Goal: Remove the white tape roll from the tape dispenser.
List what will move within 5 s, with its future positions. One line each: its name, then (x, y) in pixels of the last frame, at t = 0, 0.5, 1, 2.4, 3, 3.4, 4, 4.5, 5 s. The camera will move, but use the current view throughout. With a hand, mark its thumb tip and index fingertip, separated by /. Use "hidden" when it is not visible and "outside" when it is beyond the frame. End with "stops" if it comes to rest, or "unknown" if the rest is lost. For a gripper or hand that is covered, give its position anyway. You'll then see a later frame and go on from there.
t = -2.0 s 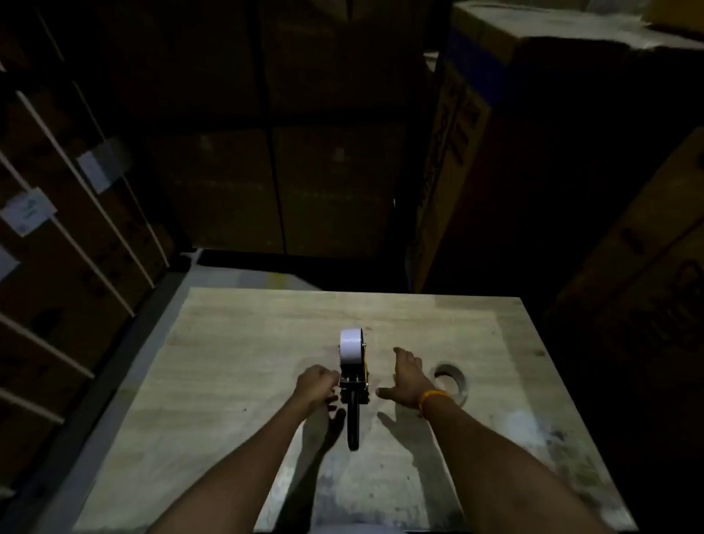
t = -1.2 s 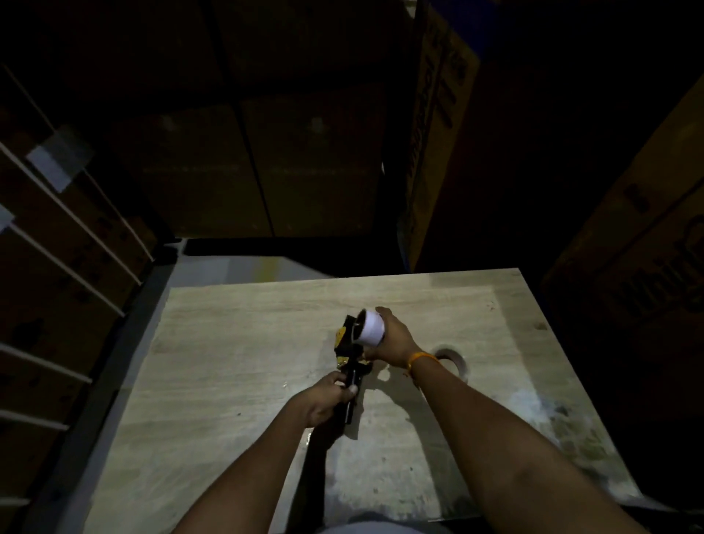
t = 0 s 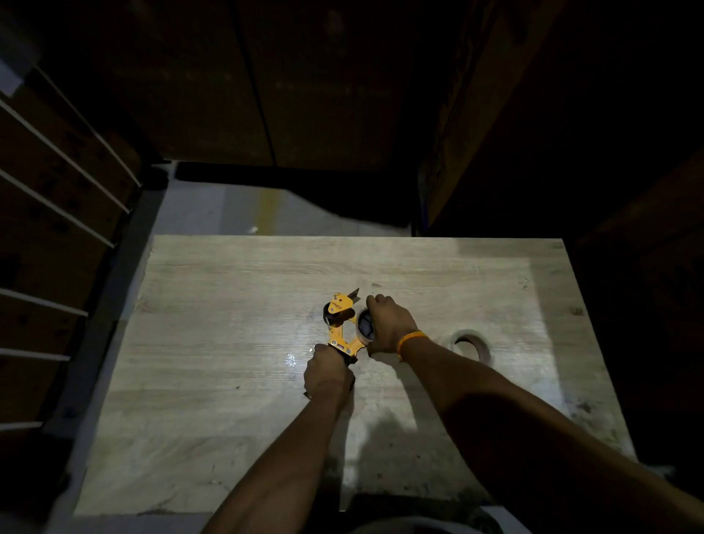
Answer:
yellow and black tape dispenser: (345, 342) (347, 338) (349, 338) (369, 361) (373, 374) (371, 373) (366, 353) (369, 358) (380, 355)
thin white tape roll: (371, 325) (372, 319) (374, 318) (356, 325) (366, 335) (361, 327) (355, 316) (395, 325) (423, 317)
left hand: (347, 369)/(329, 359) (348, 352)/(328, 352) (347, 368)/(329, 353) (351, 350)/(326, 304) (373, 362)/(371, 328) (354, 353)/(376, 312) (361, 333)/(354, 283) (404, 356)/(394, 304) (446, 335)/(414, 294)
right hand: (371, 354)/(371, 306) (371, 342)/(371, 295) (371, 342)/(385, 315) (367, 354)/(376, 312) (373, 359)/(377, 321) (377, 359)/(380, 318) (378, 352)/(389, 316) (390, 358)/(403, 338) (415, 343)/(424, 297)

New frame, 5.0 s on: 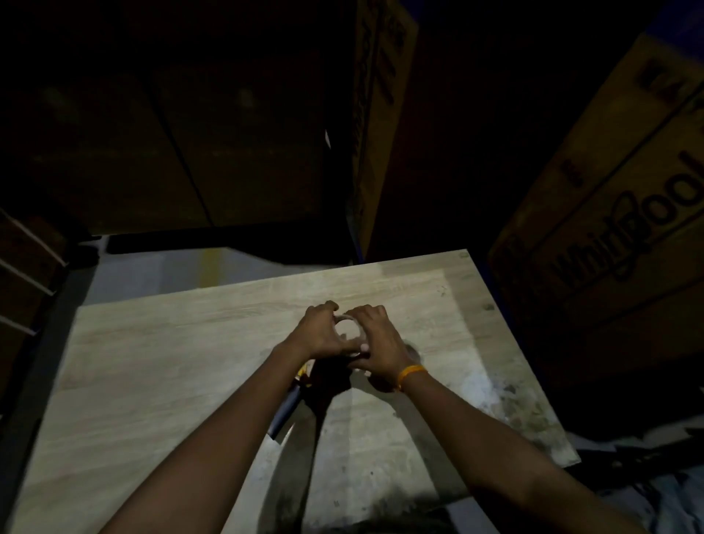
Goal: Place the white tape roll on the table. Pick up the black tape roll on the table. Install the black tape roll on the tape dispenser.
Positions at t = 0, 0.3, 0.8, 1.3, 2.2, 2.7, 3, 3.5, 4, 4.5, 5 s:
thin white tape roll: (349, 333) (389, 318) (392, 325) stops
thick translucent tape roll: (408, 358) (408, 358) (399, 359) (372, 356) (331, 356) (334, 355) (335, 353) (335, 358) (333, 359) stops
left hand: (367, 343)/(339, 314) (344, 345)/(324, 329) (300, 389)/(281, 379) (292, 411)/(279, 400) (298, 420)/(282, 406) (296, 419)/(286, 406) (295, 419)/(284, 408) (298, 420)/(283, 418) (299, 420)/(286, 414) (305, 424)/(289, 415) (315, 429)/(295, 422)
right hand: (345, 358)/(348, 315) (377, 336)/(402, 316) (375, 366)/(406, 342) (356, 374)/(382, 333) (322, 380)/(337, 347) (287, 380)/(296, 358) (292, 381)/(284, 368) (353, 374)/(332, 336) (326, 344)/(345, 330) (321, 355)/(349, 349) (325, 389)/(317, 346)

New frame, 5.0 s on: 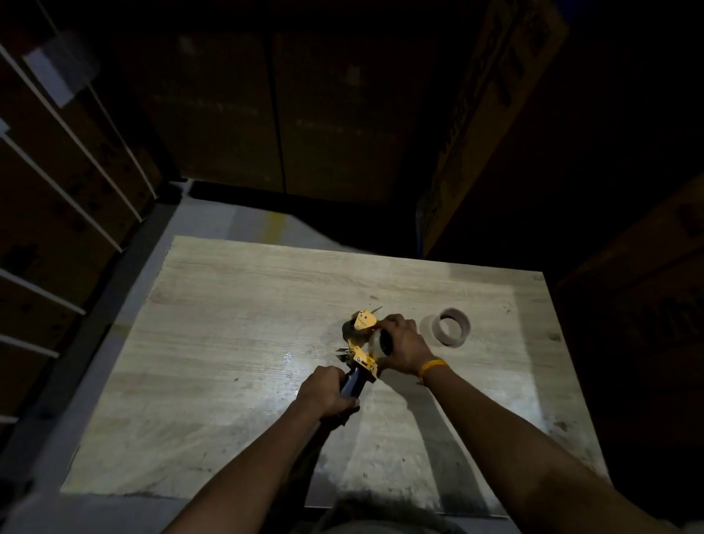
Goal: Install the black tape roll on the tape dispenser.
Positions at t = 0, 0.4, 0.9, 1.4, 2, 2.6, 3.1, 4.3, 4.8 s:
yellow and black tape dispenser: (363, 357) (365, 356) (376, 351) (384, 338) (374, 329) (373, 321) (368, 321) (366, 329) (362, 326)
thick translucent tape roll: (386, 344) (385, 343) (399, 336) hidden hidden hidden (370, 310) (368, 320) (365, 320)
left hand: (362, 401)/(343, 389) (366, 400)/(345, 390) (372, 396)/(353, 388) (387, 384)/(369, 371) (380, 354)/(377, 365) (378, 337)/(377, 353) (372, 345)/(371, 348) (368, 353)/(368, 352) (363, 355)/(362, 355)
right hand: (378, 368)/(377, 326) (375, 350)/(371, 339) (385, 338)/(382, 335) (397, 327)/(394, 323) (384, 315)/(381, 312) (386, 288)/(389, 288) (389, 275)/(391, 276) (385, 266)/(393, 278) (376, 283)/(383, 283)

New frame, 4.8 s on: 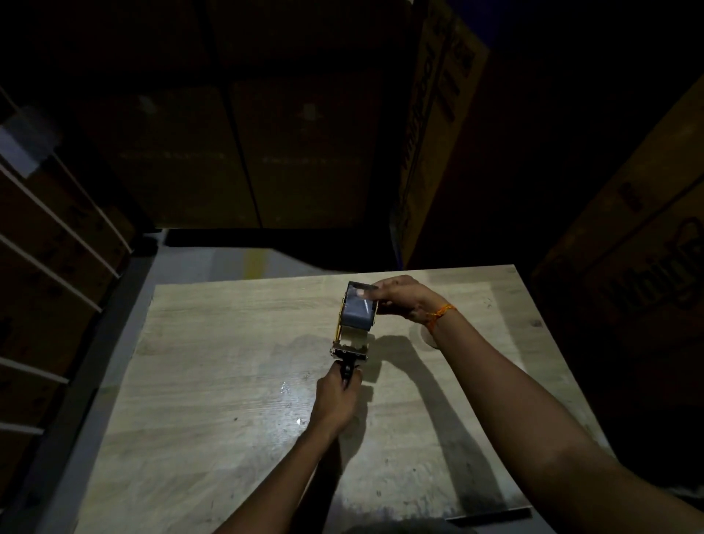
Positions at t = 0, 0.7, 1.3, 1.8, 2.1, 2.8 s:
yellow and black tape dispenser: (352, 342) (353, 331) (350, 331) (358, 352) (359, 358) (334, 348)
thick translucent tape roll: (353, 336) (355, 326) (364, 332) (371, 336) (378, 346) (351, 327)
left hand: (357, 370)/(356, 371) (348, 332)/(357, 365) (346, 322)/(356, 366) (391, 382)/(367, 385) (381, 384)/(364, 396) (349, 355)/(342, 383)
right hand: (358, 298)/(365, 297) (362, 288)/(363, 288) (359, 288)/(362, 290) (364, 300)/(364, 292) (378, 304)/(376, 307) (394, 347)/(393, 343)

